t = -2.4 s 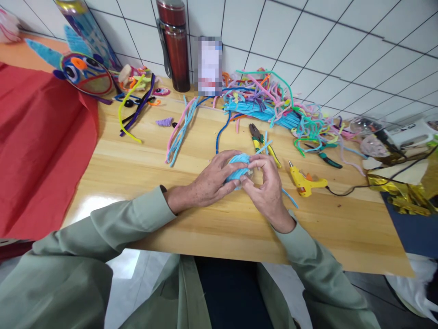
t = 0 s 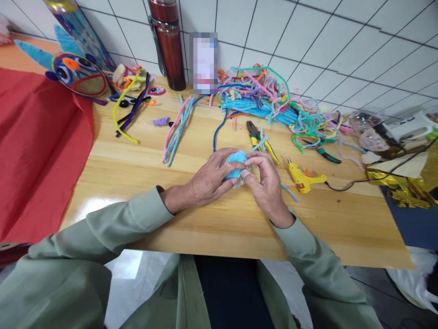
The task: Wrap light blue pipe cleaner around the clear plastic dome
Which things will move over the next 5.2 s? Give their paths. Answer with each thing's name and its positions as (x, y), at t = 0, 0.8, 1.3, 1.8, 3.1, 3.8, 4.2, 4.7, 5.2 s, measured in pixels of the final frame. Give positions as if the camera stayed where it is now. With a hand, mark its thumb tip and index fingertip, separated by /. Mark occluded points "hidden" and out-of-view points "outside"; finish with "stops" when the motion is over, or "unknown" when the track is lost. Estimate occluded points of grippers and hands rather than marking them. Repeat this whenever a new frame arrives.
left hand: (237, 182)/(246, 169) (235, 182)/(246, 169) (234, 181)/(246, 170) (235, 179)/(246, 170) (233, 175)/(230, 159) (232, 171)/(224, 156) (230, 170)/(228, 153) (228, 164)/(230, 154) (231, 168)/(231, 155)
right hand: (242, 171)/(245, 167) (243, 169)/(244, 167) (243, 170)/(244, 167) (243, 170)/(244, 167) (240, 178)/(239, 167) (239, 178)/(235, 162) (237, 178)/(234, 161) (235, 179)/(232, 162) (234, 180)/(231, 164)

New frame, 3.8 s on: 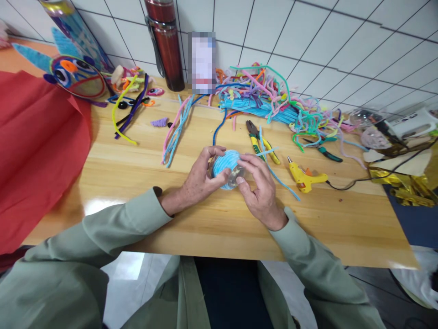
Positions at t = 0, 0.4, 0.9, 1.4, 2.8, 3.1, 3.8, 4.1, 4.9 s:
yellow hot glue gun: (302, 178) (302, 178) (302, 178) (302, 178) (302, 178) (302, 178) (300, 173) (300, 175) (287, 175)
left hand: (231, 172)/(223, 156) (229, 171)/(227, 153) (227, 165)/(229, 154) (230, 169)/(231, 155) (231, 172)/(231, 155) (232, 176)/(230, 157) (233, 177)/(228, 154) (227, 166)/(232, 153) (226, 162)/(219, 144)
right hand: (239, 178)/(235, 162) (236, 178)/(233, 161) (234, 179)/(231, 162) (234, 180)/(230, 164) (233, 184)/(236, 164) (242, 184)/(240, 171) (309, 181)/(305, 170) (312, 181)/(305, 167) (270, 184)/(271, 185)

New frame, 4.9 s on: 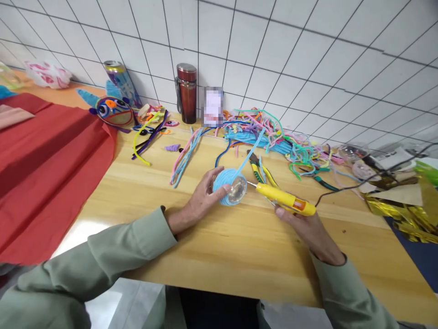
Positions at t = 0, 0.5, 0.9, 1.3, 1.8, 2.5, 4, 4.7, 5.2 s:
yellow hot glue gun: (286, 200) (273, 207) (274, 205) (273, 205) (273, 206) (271, 207) (272, 204) stops
left hand: (230, 185)/(224, 168) (235, 194)/(230, 174) stops
right hand: (271, 208)/(272, 210) (262, 214)/(264, 216) (263, 212)/(267, 218) (263, 213)/(266, 218) (262, 214)/(263, 216) (261, 215)/(259, 212) (262, 212)/(262, 214) (261, 212)/(259, 209) (260, 212)/(258, 211)

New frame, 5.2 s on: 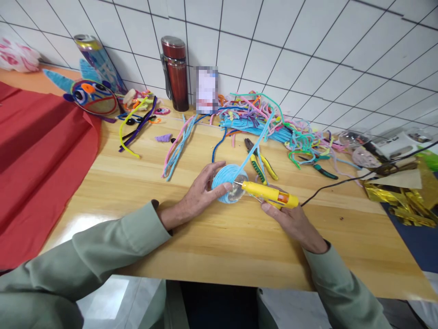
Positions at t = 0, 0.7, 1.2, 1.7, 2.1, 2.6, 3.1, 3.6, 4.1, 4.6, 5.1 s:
yellow hot glue gun: (270, 194) (270, 194) (277, 191) (303, 191) stops
left hand: (232, 185)/(226, 165) (231, 185)/(226, 164) (231, 184)/(226, 164) (233, 190)/(229, 167) stops
right hand: (258, 203)/(256, 202) (258, 202)/(255, 201) (268, 199)/(266, 195) (308, 199)/(302, 186) (278, 197)/(270, 179) (247, 198)/(238, 181) (242, 201)/(237, 182) (238, 201)/(235, 186) (235, 202)/(235, 184) (233, 199)/(234, 184) (232, 200)/(236, 182)

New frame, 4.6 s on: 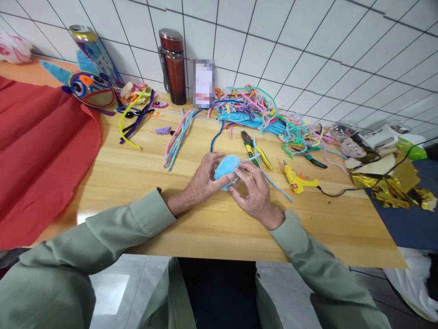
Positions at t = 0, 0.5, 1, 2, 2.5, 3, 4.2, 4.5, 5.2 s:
left hand: (233, 176)/(225, 157) (232, 178)/(225, 158) (233, 185)/(228, 157) (232, 179)/(230, 156) (232, 185)/(230, 155) (230, 185)/(228, 157) (231, 168)/(226, 154) (232, 171)/(226, 154) (233, 174)/(227, 155)

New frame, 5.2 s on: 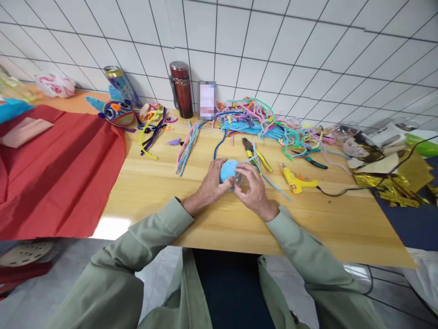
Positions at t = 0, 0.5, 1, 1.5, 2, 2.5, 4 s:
clear plastic dome wrapped with light blue pipe cleaner: (231, 175) (229, 174) (230, 175) (229, 174) (231, 172) (228, 175) (235, 165)
left hand: (233, 177)/(228, 160) (230, 175)/(228, 162) (229, 175)/(228, 162) (228, 175)/(226, 162) (230, 170)/(227, 158) (229, 176)/(226, 162) (233, 165)/(230, 154)

